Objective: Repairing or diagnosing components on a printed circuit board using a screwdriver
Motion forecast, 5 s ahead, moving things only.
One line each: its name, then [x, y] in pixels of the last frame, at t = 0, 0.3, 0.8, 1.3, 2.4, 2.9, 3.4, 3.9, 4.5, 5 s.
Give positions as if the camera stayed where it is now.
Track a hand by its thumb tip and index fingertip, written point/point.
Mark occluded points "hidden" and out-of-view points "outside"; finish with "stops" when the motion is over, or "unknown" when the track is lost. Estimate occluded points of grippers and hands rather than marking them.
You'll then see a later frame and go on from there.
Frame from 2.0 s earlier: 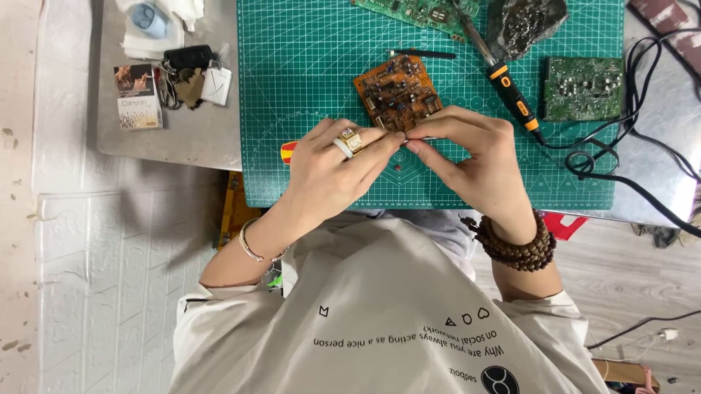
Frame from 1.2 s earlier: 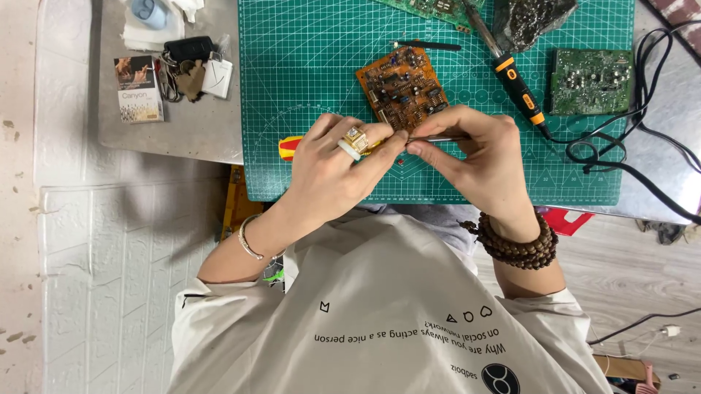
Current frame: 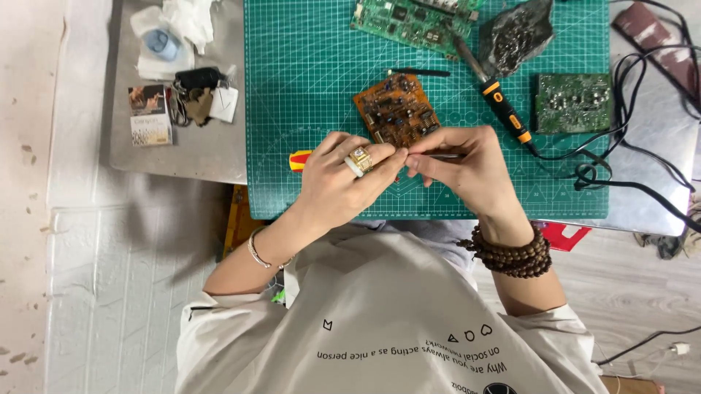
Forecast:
screwdriver with red and yellow handle: [377, 158] [381, 152] [379, 136] [377, 136] [375, 164] [379, 161] [387, 141] [373, 126] [384, 132] [383, 151]
left hand: [397, 157]/[401, 157] [394, 151]/[402, 149] [388, 134]/[397, 127] [387, 135]/[394, 130] [396, 164]/[404, 163] [394, 165]/[404, 163] [405, 140]/[414, 135] [388, 124]/[393, 116] [394, 130]/[400, 125] [393, 147]/[397, 140]
right hand: [407, 161]/[407, 154] [406, 152]/[408, 149] [411, 151]/[399, 154] [416, 156]/[407, 140] [414, 166]/[413, 162] [414, 165]/[414, 157] [411, 146]/[410, 135] [415, 151]/[406, 132] [408, 136]/[398, 135] [411, 147]/[408, 173]

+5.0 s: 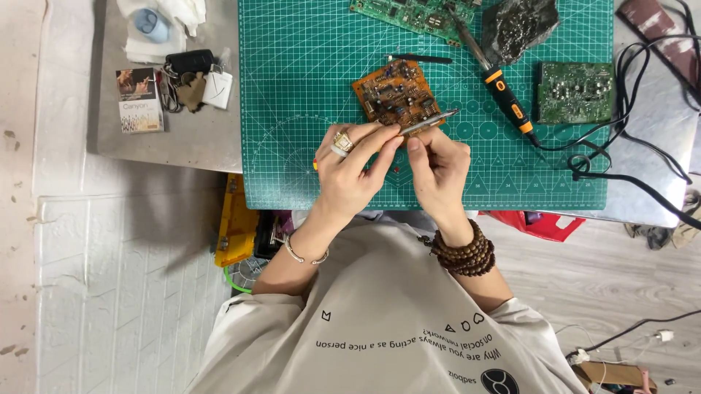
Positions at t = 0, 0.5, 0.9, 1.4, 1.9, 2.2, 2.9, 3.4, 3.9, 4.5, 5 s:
screwdriver with red and yellow handle: [386, 138] [386, 138] [392, 142] [394, 149] [398, 152] [383, 154] [378, 142] stops
left hand: [395, 134]/[401, 127] [393, 136]/[399, 130] [396, 141]/[402, 137] [398, 148]/[405, 141] [401, 152]/[408, 144] [392, 152]/[397, 147] [392, 141]/[395, 132] [393, 140]/[394, 135] [394, 138]/[394, 135] [397, 139]/[406, 127] [393, 141]/[398, 133]
right hand: [413, 135]/[409, 161] [405, 135]/[404, 162] [407, 139]/[411, 162] [407, 147]/[416, 168] [418, 150]/[420, 173] [409, 155]/[424, 181] [414, 149]/[414, 169] [411, 156]/[411, 169] [412, 156]/[413, 162] [409, 156]/[403, 161] [408, 139]/[397, 166]

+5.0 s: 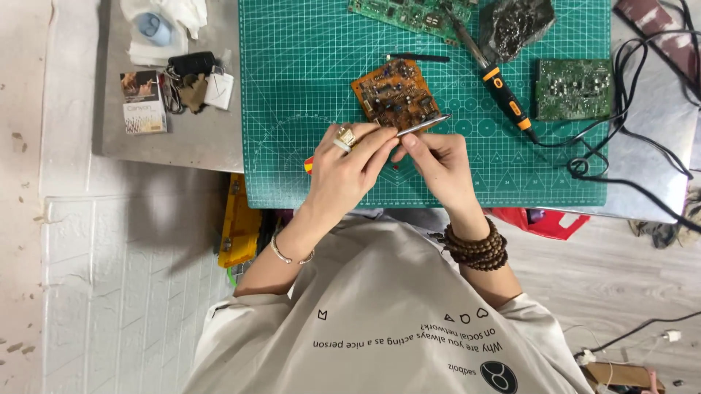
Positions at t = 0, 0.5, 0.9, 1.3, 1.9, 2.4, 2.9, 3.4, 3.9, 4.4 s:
screwdriver with red and yellow handle: [378, 141] [389, 151] [389, 153] [387, 148] [385, 151] [354, 129] [363, 174] [337, 140] [356, 143] [375, 146]
left hand: [391, 139]/[396, 131] [398, 149]/[405, 145] [401, 152]/[407, 147] [397, 147]/[403, 144] [397, 147]/[404, 144] [370, 121]/[370, 116] [382, 180]/[387, 181] [357, 139]/[365, 133] [376, 135]/[384, 128] [394, 149]/[401, 145]
right hand: [407, 137]/[396, 164] [407, 146]/[405, 169] [408, 153]/[405, 181] [413, 152]/[403, 179] [406, 153]/[400, 179] [402, 146]/[391, 165] [431, 131]/[430, 151] [402, 182]/[401, 198] [395, 150]/[383, 144] [412, 148]/[398, 150]

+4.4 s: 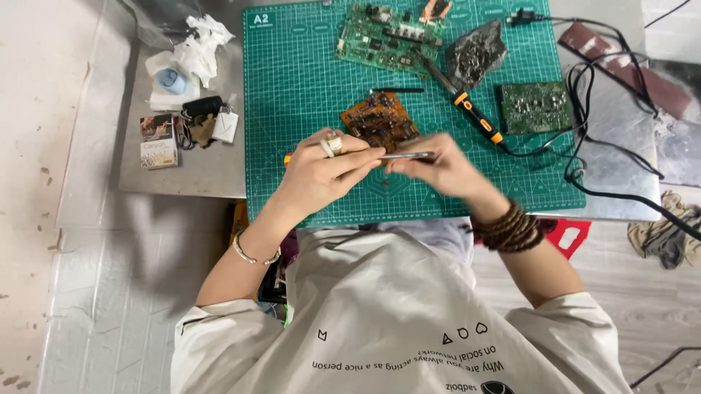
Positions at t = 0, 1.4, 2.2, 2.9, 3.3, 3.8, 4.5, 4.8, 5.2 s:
screwdriver with red and yellow handle: [359, 158] [343, 165] [354, 175] [337, 151] [351, 167] [345, 169] [344, 165] [341, 165] [348, 166]
left hand: [376, 159]/[382, 156] [359, 163]/[363, 162] [374, 178]/[378, 176] [358, 151]/[364, 147] [367, 164]/[375, 162] [365, 164]/[373, 165] [356, 163]/[381, 147] [349, 165]/[385, 150] [356, 170]/[391, 154]
right hand: [393, 161]/[381, 163] [389, 158]/[378, 161] [400, 152]/[390, 155] [392, 169]/[383, 170] [392, 160]/[380, 161] [409, 137]/[400, 138] [386, 161]/[381, 169] [392, 174]/[382, 177] [396, 164]/[387, 155]

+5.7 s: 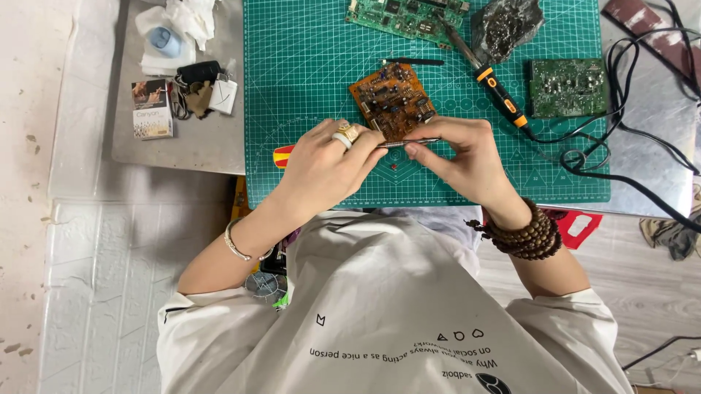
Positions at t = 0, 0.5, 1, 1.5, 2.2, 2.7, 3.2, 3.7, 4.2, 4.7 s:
screwdriver with red and yellow handle: [357, 148] [354, 149] [361, 147] [352, 136] [369, 154] [382, 183] [383, 194] [385, 175] [382, 162] [378, 159]
left hand: [377, 145]/[385, 138] [375, 141]/[384, 144] [380, 142]/[401, 134] [370, 129]/[387, 118] [389, 146]/[395, 135] [397, 180]/[403, 173] [395, 192]/[409, 182] [408, 172]/[410, 168] [407, 160]/[408, 154] [402, 155]/[403, 152]
right hand: [407, 148]/[403, 143] [405, 148]/[401, 145] [402, 147]/[399, 144] [398, 152]/[389, 161] [402, 139]/[398, 143] [419, 166]/[415, 180] [420, 171]/[420, 182] [415, 164]/[412, 172] [416, 151]/[407, 165] [421, 155]/[410, 173]

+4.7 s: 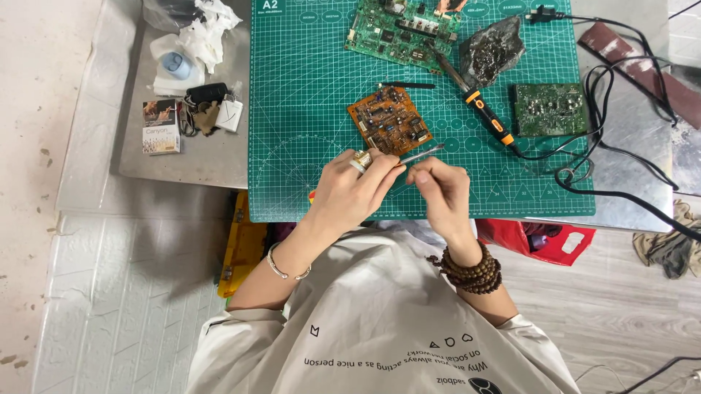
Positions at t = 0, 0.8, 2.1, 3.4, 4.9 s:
left hand: [398, 168]/[399, 166] [397, 174]/[402, 173] [391, 160]/[400, 151] [391, 174]/[392, 168] [384, 163]/[390, 170]
right hand: [416, 169]/[405, 186] [411, 166]/[420, 195] [429, 175]/[416, 168] [403, 174]/[401, 166] [400, 171]/[402, 165]

